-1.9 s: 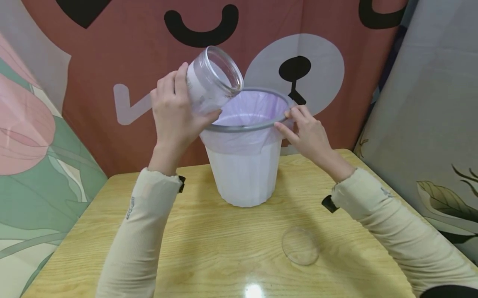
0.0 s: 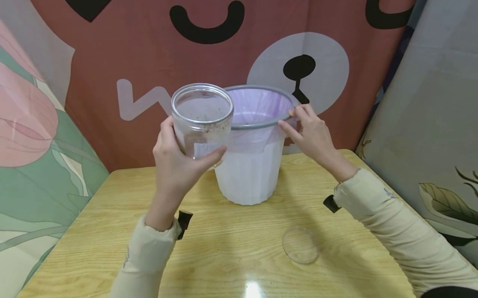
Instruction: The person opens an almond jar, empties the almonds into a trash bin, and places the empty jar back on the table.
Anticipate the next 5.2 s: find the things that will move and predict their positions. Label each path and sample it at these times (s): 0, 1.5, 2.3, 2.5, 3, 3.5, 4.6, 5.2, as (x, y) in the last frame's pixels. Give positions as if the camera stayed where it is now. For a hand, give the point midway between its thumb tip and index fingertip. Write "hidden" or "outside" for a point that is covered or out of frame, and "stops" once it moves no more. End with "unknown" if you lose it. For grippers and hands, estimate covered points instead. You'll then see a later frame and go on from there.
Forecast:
clear plastic jar with white label: (202, 124) (228, 163) (240, 179) (243, 183) (249, 195) (251, 206) (251, 219) (254, 227)
left hand: (204, 132) (233, 171) (244, 187) (247, 190) (251, 201) (255, 211) (254, 225) (256, 230)

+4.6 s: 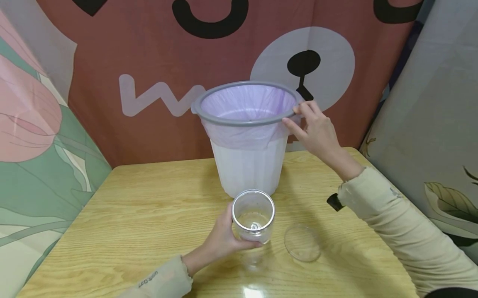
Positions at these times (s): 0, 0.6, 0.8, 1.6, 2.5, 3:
clear plastic jar with white label: (253, 217) (256, 225) (257, 226) (259, 225) (253, 226) (254, 225)

